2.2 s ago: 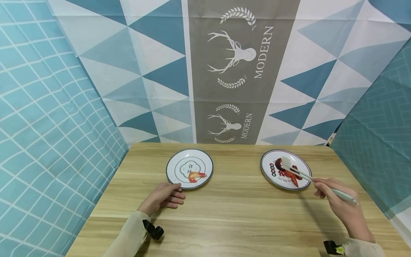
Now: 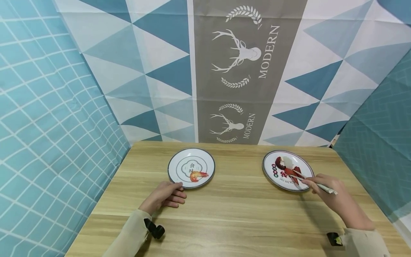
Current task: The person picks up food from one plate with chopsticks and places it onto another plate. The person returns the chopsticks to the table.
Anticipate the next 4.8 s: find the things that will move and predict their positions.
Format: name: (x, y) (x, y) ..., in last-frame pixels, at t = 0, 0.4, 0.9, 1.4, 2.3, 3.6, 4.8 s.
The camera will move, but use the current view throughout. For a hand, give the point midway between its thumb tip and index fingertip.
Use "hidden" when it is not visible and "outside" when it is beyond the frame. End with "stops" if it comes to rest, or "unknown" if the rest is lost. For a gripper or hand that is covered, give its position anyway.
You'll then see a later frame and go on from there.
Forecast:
pale green chopsticks: (312, 181) (316, 179) (316, 178) (319, 178) (314, 177) (312, 176) (296, 172)
orange-brown chicken wing: (291, 174) (291, 172) (291, 169) (287, 166) (277, 167) (274, 175) (260, 172)
right hand: (303, 185) (309, 179) (314, 176) (315, 173) (313, 172) (314, 172) (297, 168)

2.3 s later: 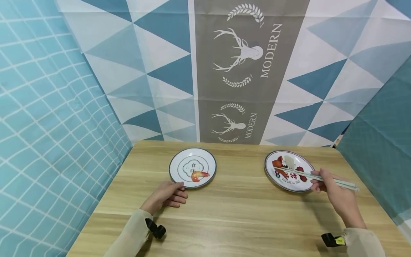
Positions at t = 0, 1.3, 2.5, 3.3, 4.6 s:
pale green chopsticks: (317, 178) (315, 177) (298, 172) (292, 169) (281, 167)
orange-brown chicken wing: (279, 167) (276, 176) (262, 172) (256, 169) (247, 167)
right hand: (315, 173) (317, 173) (299, 168) (292, 164) (282, 162)

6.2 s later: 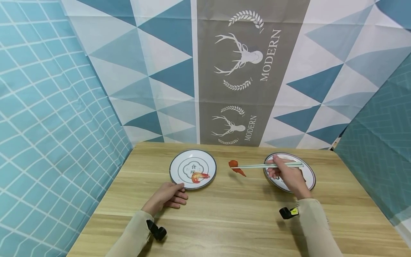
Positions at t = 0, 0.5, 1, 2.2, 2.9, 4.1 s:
pale green chopsticks: (266, 166) (263, 166) (262, 166) (253, 165) (248, 165) (239, 165)
orange-brown chicken wing: (236, 167) (233, 167) (231, 168) (224, 168) (219, 168) (212, 167)
right hand: (268, 160) (264, 160) (263, 160) (254, 160) (248, 160) (239, 160)

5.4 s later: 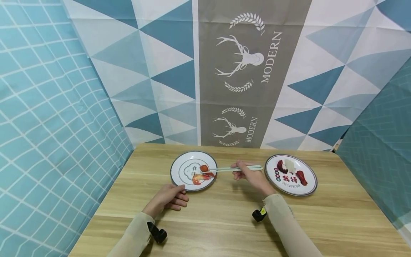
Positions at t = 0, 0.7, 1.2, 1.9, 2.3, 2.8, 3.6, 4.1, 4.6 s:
pale green chopsticks: (233, 169) (232, 170) (235, 169) (241, 167) (246, 169) (262, 168) (298, 167) (307, 170) (313, 175)
right hand: (231, 165) (231, 166) (234, 164) (240, 163) (245, 164) (262, 162) (300, 161) (306, 166) (311, 170)

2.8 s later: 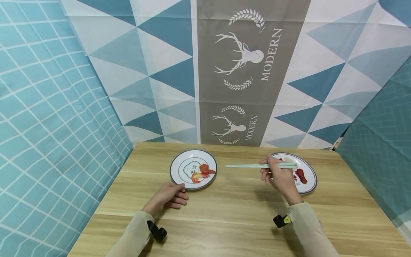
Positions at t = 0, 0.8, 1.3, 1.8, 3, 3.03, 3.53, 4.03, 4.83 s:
pale green chopsticks: (262, 166) (298, 165) (306, 169) (313, 173) (306, 174) (306, 174) (306, 174) (306, 174) (301, 175)
dark red curved food piece: (281, 165) (281, 165) (281, 165) (281, 165) (279, 163) (279, 163) (278, 163) (275, 161) (266, 167)
right hand: (262, 160) (300, 160) (306, 164) (311, 168) (306, 170) (306, 170) (305, 170) (307, 170) (303, 171)

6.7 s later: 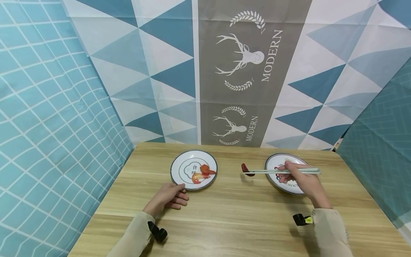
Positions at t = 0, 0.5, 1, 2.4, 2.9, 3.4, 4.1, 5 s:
pale green chopsticks: (281, 172) (275, 170) (269, 168) (257, 166) (254, 166) (249, 167) (245, 167) (239, 166)
dark red curved food piece: (246, 170) (241, 170) (235, 168) (225, 164) (223, 164) (219, 164) (214, 164) (211, 163)
right hand: (281, 167) (275, 166) (268, 165) (256, 163) (253, 163) (247, 164) (242, 164) (236, 163)

